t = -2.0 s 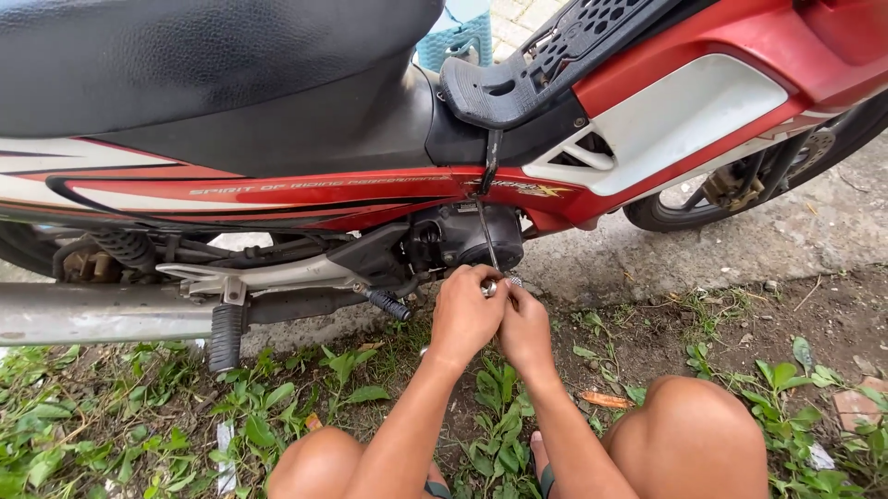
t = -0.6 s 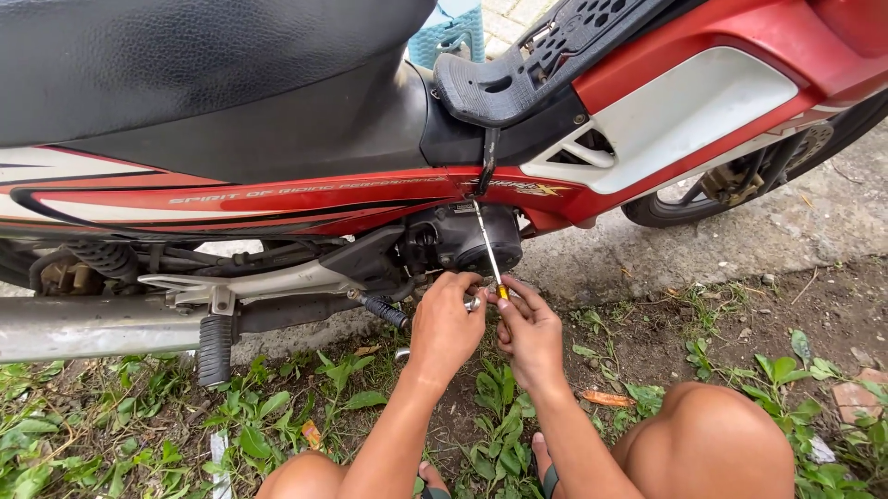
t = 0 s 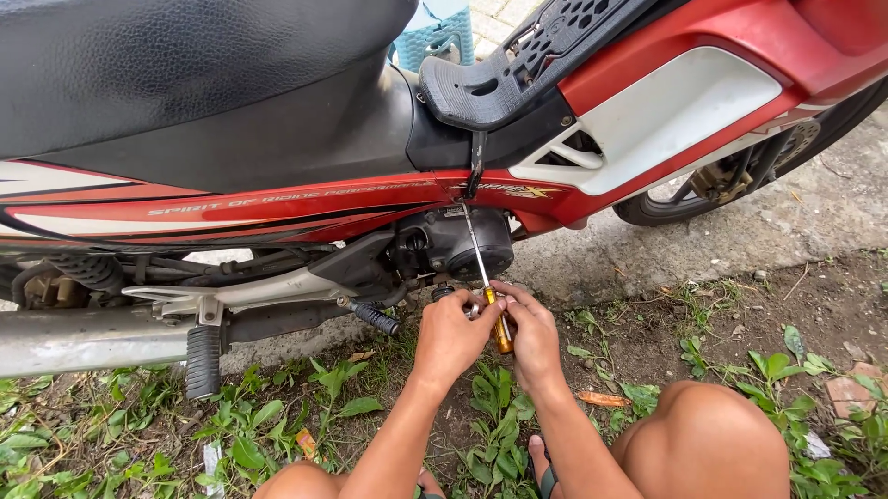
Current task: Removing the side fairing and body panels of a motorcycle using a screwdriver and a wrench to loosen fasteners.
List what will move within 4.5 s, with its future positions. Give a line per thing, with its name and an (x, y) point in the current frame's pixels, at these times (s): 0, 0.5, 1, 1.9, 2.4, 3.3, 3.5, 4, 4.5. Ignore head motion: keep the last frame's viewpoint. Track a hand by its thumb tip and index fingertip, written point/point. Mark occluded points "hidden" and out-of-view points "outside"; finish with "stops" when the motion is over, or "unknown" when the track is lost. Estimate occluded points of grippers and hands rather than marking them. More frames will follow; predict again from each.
left hand: (504, 306)/(489, 317) (511, 314)/(496, 335) (512, 304)/(499, 324) (507, 309)/(486, 331) (511, 307)/(491, 325) (509, 304)/(496, 314) (516, 306)/(500, 316) (503, 303)/(493, 315) (509, 295)/(492, 296)
right hand: (511, 300)/(491, 283) (524, 313)/(509, 312) (524, 344)/(502, 339) (493, 334)/(490, 336) (495, 341)/(516, 332) (498, 330)/(497, 325) (492, 335)/(507, 323) (499, 339)/(489, 336) (491, 343)/(506, 330)

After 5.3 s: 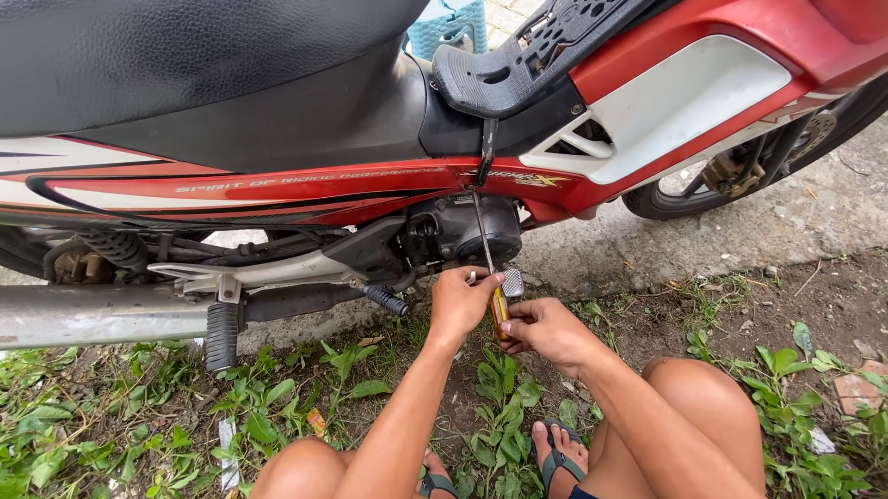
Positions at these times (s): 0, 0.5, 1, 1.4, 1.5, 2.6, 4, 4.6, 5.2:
long silver ring wrench: (472, 277) (471, 276) (472, 276) (473, 278) (475, 280) (463, 266) (467, 259) (456, 257) (469, 255)
left hand: (499, 277)/(494, 277) (501, 276)/(494, 277) (501, 276)/(497, 277) (507, 279)/(496, 289) (508, 282)/(494, 291) (497, 265)/(494, 266) (497, 260)/(491, 264) stops
right hand: (500, 324)/(497, 319) (490, 326)/(501, 325) (496, 319)/(491, 324) (490, 321)/(500, 323) (494, 323)/(509, 321) (491, 323)/(493, 320) (488, 309)/(495, 312) (486, 318)/(472, 316) (479, 317)/(504, 305)

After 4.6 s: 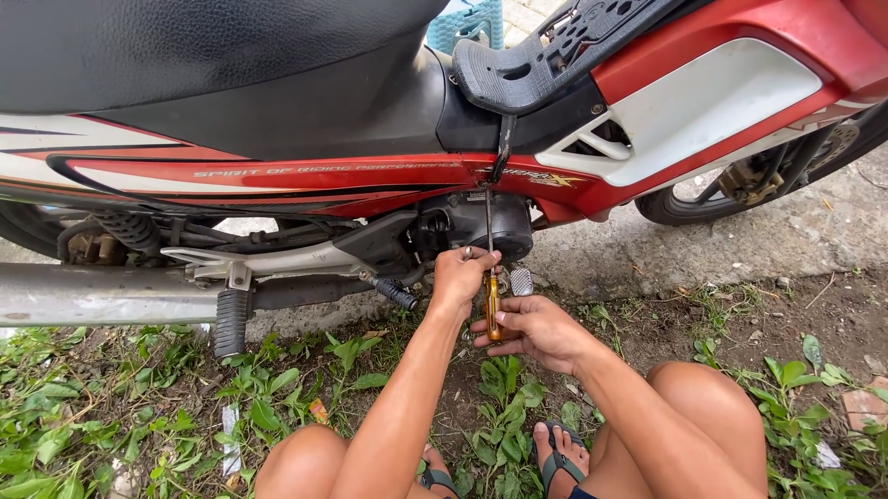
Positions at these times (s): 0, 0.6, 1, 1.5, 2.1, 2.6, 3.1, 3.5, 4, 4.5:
yellow-handled screwdriver: (491, 265) (500, 263) (500, 265) (500, 263) (510, 266) (563, 277) (610, 272) (620, 272) (617, 272) (605, 268)
long silver ring wrench: (468, 254) (480, 253) (478, 252) (477, 252) (485, 253) (469, 223) (479, 200) (481, 201) (470, 205) (485, 207)
left hand: (503, 255)/(500, 262) (509, 255)/(503, 261) (510, 253)/(506, 257) (508, 252)/(507, 251) (511, 253)/(518, 251) (487, 218)/(479, 215) (494, 194)/(481, 198) (491, 193)/(495, 202) (489, 199)/(477, 200) (491, 192)/(476, 193)
right hand: (496, 317)/(481, 314) (488, 315)/(514, 305) (501, 308)/(506, 309) (501, 301)/(504, 303) (505, 304)/(513, 302) (570, 320)/(577, 308) (631, 317)/(632, 302) (644, 311)/(643, 300) (636, 314)/(638, 302) (622, 301)/(630, 305)

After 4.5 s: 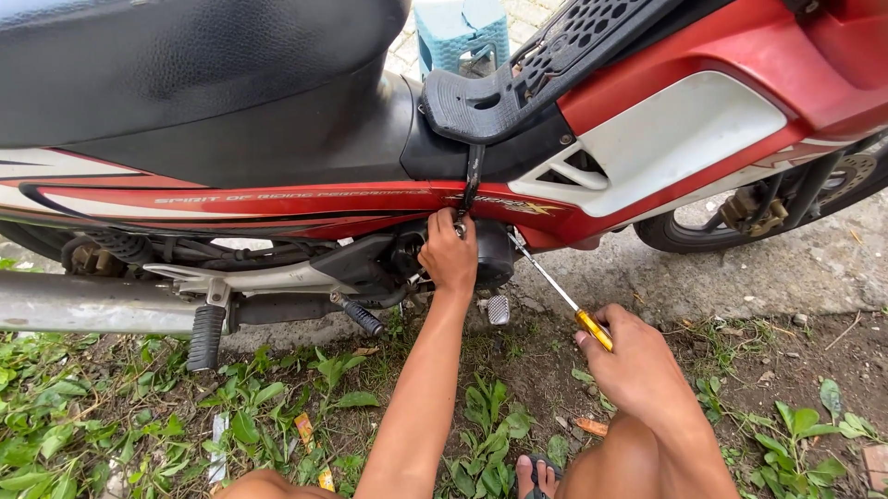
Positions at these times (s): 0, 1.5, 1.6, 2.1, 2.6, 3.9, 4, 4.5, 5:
yellow-handled screwdriver: (566, 298) (551, 299) (550, 300) (549, 299) (548, 300) (552, 229) (553, 230) (568, 242) (549, 240)
long silver ring wrench: (459, 229) (458, 228) (459, 227) (448, 226) (466, 271) (473, 344) (471, 343) (469, 350) (483, 348)
left hand: (465, 214)/(451, 214) (462, 214)/(451, 213) (463, 214)/(452, 214) (461, 214)/(458, 218) (463, 218)/(467, 223) (521, 319)/(522, 307) (521, 322)/(521, 308) (527, 334)/(524, 319) (539, 336)/(533, 302)
right hand: (580, 333)/(592, 337) (564, 335)/(579, 339) (565, 333)/(579, 339) (563, 334)/(577, 336) (564, 336)/(577, 338) (536, 314)/(532, 308) (534, 319)/(533, 311) (538, 331)/(530, 315) (536, 326)/(534, 317)

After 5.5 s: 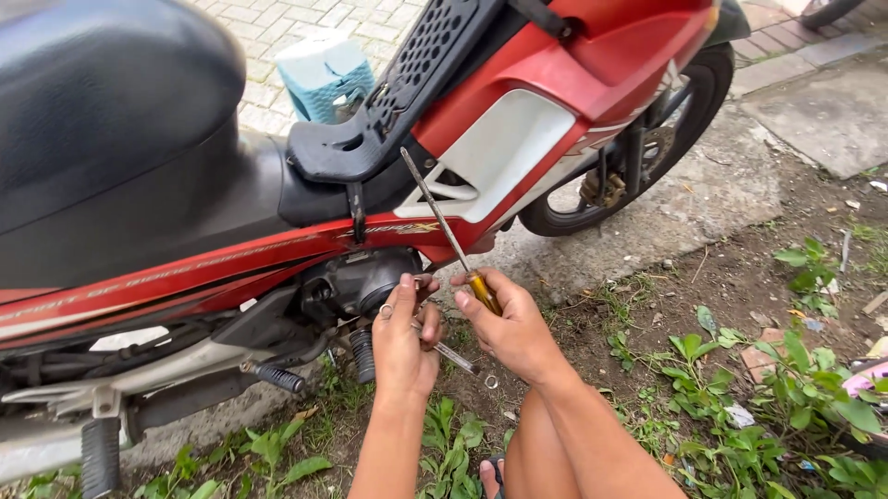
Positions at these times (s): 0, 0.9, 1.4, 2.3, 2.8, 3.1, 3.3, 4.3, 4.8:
yellow-handled screwdriver: (451, 240) (466, 244) (450, 244) (456, 237) (470, 237) (475, 236) (489, 277) hidden hidden
long silver ring wrench: (441, 349) (445, 332) (429, 332) (394, 335) (391, 351) (383, 362) (382, 374) (381, 352) (393, 337)
left hand: (405, 276)/(427, 277) (359, 279)/(429, 270) (402, 287)/(414, 273) (369, 288)/(378, 270) (364, 302)/(374, 293) (341, 307)/(364, 308) (350, 318)/(362, 321) (387, 318)/(397, 322) (375, 337)/(383, 337)
right hand: (458, 294)/(453, 286) (489, 284)/(478, 268) (485, 282)/(469, 268) (489, 278)/(474, 264) (498, 276)/(486, 259) (505, 279)/(493, 260) (517, 302)/(508, 285) (459, 250)/(462, 238) (451, 266)/(460, 263)

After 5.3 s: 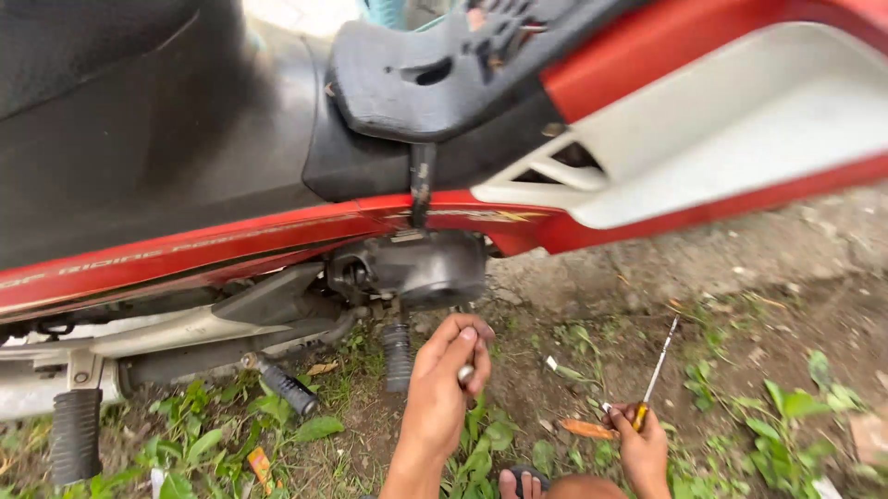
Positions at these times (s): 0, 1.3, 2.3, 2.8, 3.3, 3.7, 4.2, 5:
yellow-handled screwdriver: (652, 381) (622, 396) (611, 367) (601, 289) (594, 280) stops
long silver ring wrench: (465, 374) outside (478, 448) (544, 325) (555, 319) (601, 336) (607, 341) (567, 325)
short silver wrench: (580, 384) outside hidden hidden (559, 366) (598, 390) (601, 394) (560, 350)
left hand: (473, 336)/(492, 342) outside (490, 427)/(492, 434) (540, 302)/(546, 315) (547, 302)/(557, 314) (540, 290)/(537, 286) (521, 303)/(518, 297) (563, 333)/(568, 335)
right hand: (615, 412)/(625, 421) outside (606, 396)/(606, 392) (593, 303)/(604, 301) (555, 338)/(550, 331) (602, 353)/(590, 348) (610, 355)/(598, 350) (572, 353)/(565, 338)

